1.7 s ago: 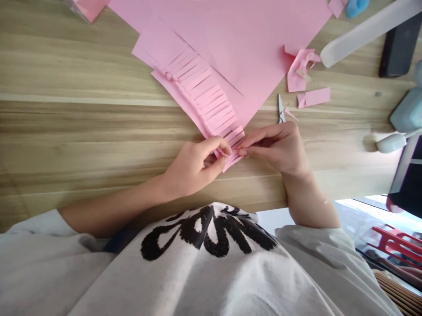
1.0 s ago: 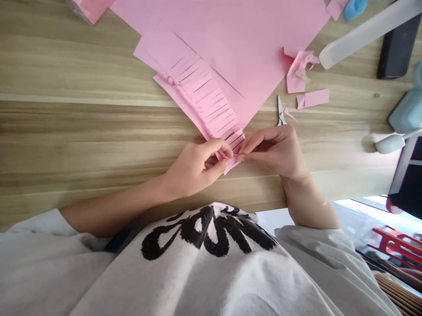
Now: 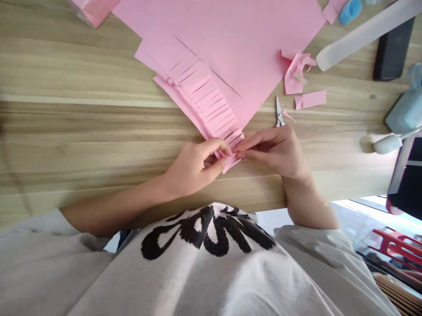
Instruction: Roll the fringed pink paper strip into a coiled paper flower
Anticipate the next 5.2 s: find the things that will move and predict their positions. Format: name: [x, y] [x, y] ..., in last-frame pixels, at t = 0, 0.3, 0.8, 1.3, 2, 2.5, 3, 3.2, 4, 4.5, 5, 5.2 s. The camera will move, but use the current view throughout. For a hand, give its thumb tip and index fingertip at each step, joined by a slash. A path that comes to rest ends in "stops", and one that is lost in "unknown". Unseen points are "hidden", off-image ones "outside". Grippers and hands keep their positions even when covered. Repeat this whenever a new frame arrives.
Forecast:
right hand: [238, 157]/[238, 152] [235, 160]/[241, 159] [238, 156]/[237, 154] [235, 160]/[237, 158] [235, 161]/[234, 160] [227, 171]/[234, 167] [249, 145]/[257, 144] [252, 140]/[249, 136] [242, 155]/[245, 154] [247, 166]/[239, 159] [243, 172]/[243, 170] [244, 172]/[238, 172]

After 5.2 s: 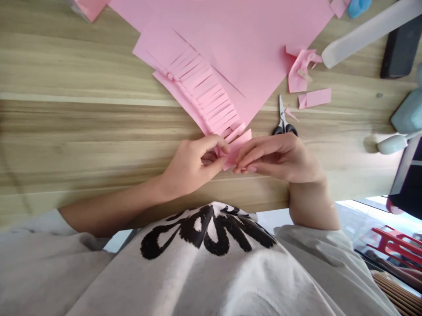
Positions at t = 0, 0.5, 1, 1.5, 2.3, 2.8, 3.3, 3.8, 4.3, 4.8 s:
right hand: [245, 173]/[239, 173] [250, 167]/[245, 175] [245, 175]/[245, 169] [243, 162]/[250, 161] [247, 161]/[246, 158] [242, 167]/[245, 167] [245, 159]/[245, 157] [240, 161]/[247, 159] [246, 162]/[246, 159] [245, 154]/[243, 152]

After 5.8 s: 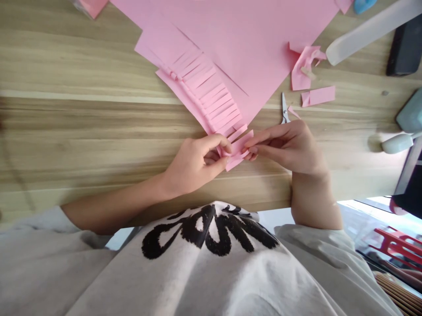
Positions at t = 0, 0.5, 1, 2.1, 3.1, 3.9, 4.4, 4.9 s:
right hand: [248, 150]/[245, 146] [247, 152]/[247, 147] [249, 149]/[247, 145] [245, 158]/[251, 152] [246, 155]/[251, 150] [247, 157]/[246, 145] [244, 164]/[252, 157] [246, 155]/[249, 152]

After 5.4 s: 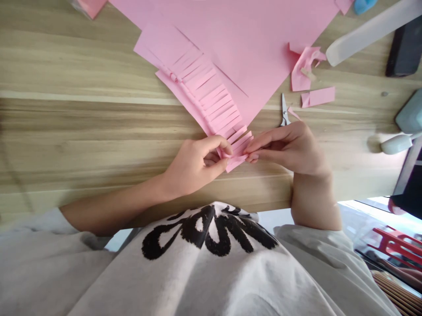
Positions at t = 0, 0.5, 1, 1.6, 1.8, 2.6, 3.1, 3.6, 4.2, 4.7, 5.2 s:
right hand: [248, 160]/[248, 154] [248, 159]/[248, 156] [247, 163]/[250, 161] [245, 162]/[251, 158] [244, 164]/[251, 160] [240, 169]/[252, 163] [243, 164]/[251, 162] [241, 160]/[248, 161] [243, 163]/[246, 162] [241, 161]/[247, 163] [239, 162]/[245, 162]

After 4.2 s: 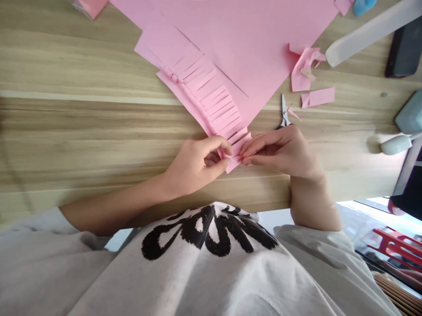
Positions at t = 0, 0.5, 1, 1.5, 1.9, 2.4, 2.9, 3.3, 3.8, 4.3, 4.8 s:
right hand: [243, 163]/[246, 162] [241, 161]/[247, 163] [240, 162]/[245, 162] [239, 163]/[246, 165] [238, 166]/[247, 166] [240, 163]/[244, 163] [239, 166]/[243, 163] [238, 164]/[241, 164] [237, 165]/[240, 165] [235, 169]/[238, 168] [234, 169]/[237, 167]

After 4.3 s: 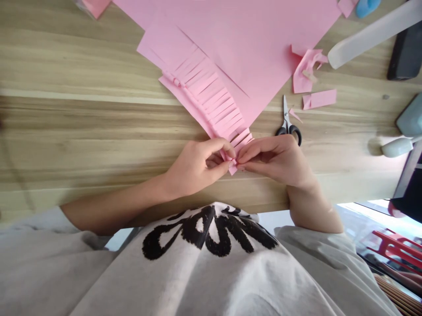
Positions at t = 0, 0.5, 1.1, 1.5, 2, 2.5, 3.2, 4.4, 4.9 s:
right hand: [237, 170]/[240, 169] [235, 170]/[238, 168] [233, 169]/[239, 170] [234, 164]/[239, 170] [232, 167]/[239, 166] [233, 166]/[234, 166] [235, 164]/[238, 167] [238, 166]/[231, 174] [241, 163]/[233, 170]

